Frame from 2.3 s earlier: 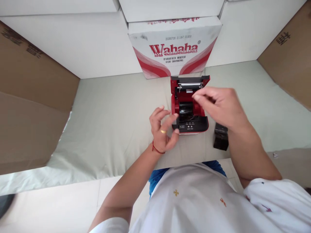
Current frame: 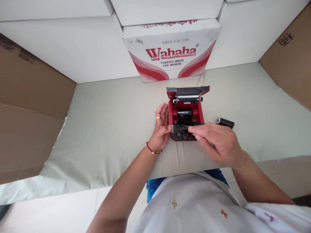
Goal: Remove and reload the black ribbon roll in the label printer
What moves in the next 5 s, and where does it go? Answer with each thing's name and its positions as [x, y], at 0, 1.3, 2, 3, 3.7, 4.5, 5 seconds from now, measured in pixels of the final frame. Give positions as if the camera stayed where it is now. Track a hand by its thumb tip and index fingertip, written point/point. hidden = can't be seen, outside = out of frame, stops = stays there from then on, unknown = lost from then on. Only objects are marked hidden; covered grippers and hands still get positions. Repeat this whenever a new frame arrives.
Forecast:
black ribbon roll: [184, 116] [219, 134] [207, 156] stops
black ribbon roll: [225, 123] [225, 123] [222, 122] [214, 128] [189, 114] [181, 116] [183, 116]
left hand: [172, 129]/[163, 103] [171, 127]/[168, 106] [171, 126]/[169, 106] [171, 127]/[169, 106] [171, 127]/[168, 107] [171, 126]/[168, 108] [182, 143]/[192, 139]
right hand: [199, 133]/[183, 131] [218, 132]/[214, 128] [221, 123]/[214, 117] [207, 130]/[202, 125] [191, 116]/[183, 109] [186, 126]/[177, 123] [197, 131]/[185, 125]

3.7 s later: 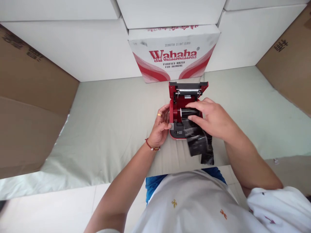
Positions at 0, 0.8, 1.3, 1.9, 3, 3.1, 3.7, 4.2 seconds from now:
black ribbon roll: [190, 113] [182, 115] [184, 115] hidden hidden hidden [181, 112] [182, 112]
left hand: [172, 125]/[169, 106] [172, 125]/[169, 108] [182, 141]/[192, 137] [181, 140]/[190, 136] [173, 126]/[159, 99] [173, 126]/[160, 99] [173, 127]/[165, 101] [173, 127]/[165, 101]
right hand: [191, 116]/[183, 109] [187, 124]/[178, 122] [197, 129]/[185, 123] [200, 120]/[191, 115] [199, 142]/[187, 134] [199, 140]/[187, 135] [185, 112]/[183, 113] [187, 113]/[183, 107]

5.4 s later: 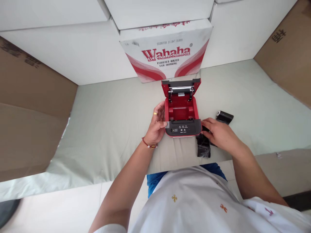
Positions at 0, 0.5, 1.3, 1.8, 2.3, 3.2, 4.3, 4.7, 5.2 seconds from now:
black ribbon roll: [205, 130] [191, 110] [179, 108] [180, 110] hidden hidden hidden [179, 112] [183, 109]
left hand: [167, 124]/[164, 103] [167, 124]/[164, 103] [168, 125]/[165, 103] [180, 140]/[185, 131] [180, 139]/[190, 135] [182, 138]/[191, 136] [166, 124]/[153, 100] [165, 123]/[160, 100] [166, 123]/[162, 101]
right hand: [204, 130]/[197, 125] [193, 115]/[184, 105] [178, 108]/[174, 106] [193, 87]/[188, 75] [202, 117]/[191, 120] [199, 124]/[186, 119] [194, 139]/[181, 139] [185, 110]/[181, 111] [187, 114]/[184, 110]

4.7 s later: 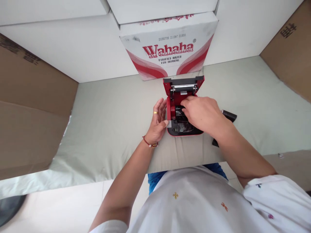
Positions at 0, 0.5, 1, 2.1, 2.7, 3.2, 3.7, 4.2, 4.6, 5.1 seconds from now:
black ribbon roll: [181, 111] [186, 108] [212, 124] hidden [210, 128] stops
black ribbon roll: [229, 116] [229, 116] [229, 116] [192, 112] [181, 106] [182, 110] stops
left hand: [167, 122]/[162, 99] [168, 122]/[164, 100] [167, 121]/[164, 100] [168, 121]/[166, 102] [168, 120]/[162, 103] [180, 134]/[184, 125] [179, 133]/[178, 120] [182, 135]/[189, 136] [180, 136]/[189, 136] [183, 138]/[191, 138]
right hand: [187, 109]/[184, 110] [190, 113]/[186, 109] [217, 122]/[212, 119] [193, 115]/[186, 110] [185, 105]/[180, 103] [212, 77]/[203, 75] [196, 82]/[191, 75] [196, 100]/[188, 101] [200, 117]/[193, 120] [200, 122]/[196, 125]

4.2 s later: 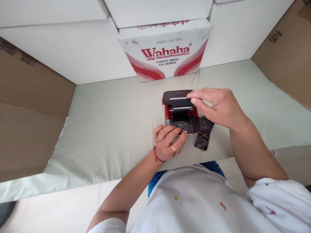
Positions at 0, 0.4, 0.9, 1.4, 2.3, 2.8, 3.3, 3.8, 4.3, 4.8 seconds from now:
black ribbon roll: [207, 126] [207, 126] [207, 126] [207, 126] [207, 126] [207, 126] [207, 126] [207, 126] [208, 122] [201, 117]
black ribbon roll: [180, 115] [180, 115] [180, 115] [180, 115] [180, 115] [180, 115] [177, 108] [229, 117] [224, 118] [224, 118]
left hand: [180, 134]/[187, 135] [179, 135]/[187, 135] [181, 137]/[189, 137] [165, 125]/[156, 110] [170, 123]/[157, 96] [170, 123]/[163, 99] stops
right hand: [192, 99]/[185, 100] [197, 115]/[190, 118] [197, 120]/[193, 124] [194, 137]/[185, 124] [196, 134]/[185, 123] [185, 108]/[181, 108] [185, 108]/[181, 106] [226, 119]/[226, 118] [206, 123]/[200, 119] [204, 120]/[197, 113]

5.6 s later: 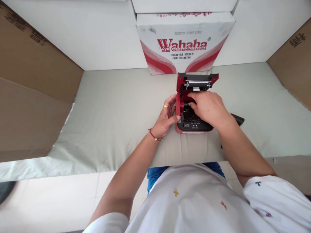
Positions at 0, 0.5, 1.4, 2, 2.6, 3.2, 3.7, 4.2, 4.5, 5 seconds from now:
black ribbon roll: [189, 106] [193, 107] [193, 107] [193, 107] [193, 107] [193, 107] [193, 107] [192, 102] [223, 112] [215, 123]
left hand: [180, 119]/[176, 96] [186, 134]/[191, 124] [193, 132]/[203, 131] [193, 132]/[207, 133] [174, 120]/[176, 108] [178, 119]/[161, 91] [178, 118]/[172, 95] [179, 119]/[173, 96] [178, 118]/[174, 96] [178, 117]/[174, 98]
right hand: [192, 102]/[187, 100] [205, 133]/[193, 127] [212, 84]/[201, 79] [209, 116]/[204, 118] [198, 138]/[189, 128] [209, 137]/[197, 131] [194, 102]/[189, 103] [197, 104]/[192, 98] [224, 118]/[218, 110] [227, 118]/[223, 112]

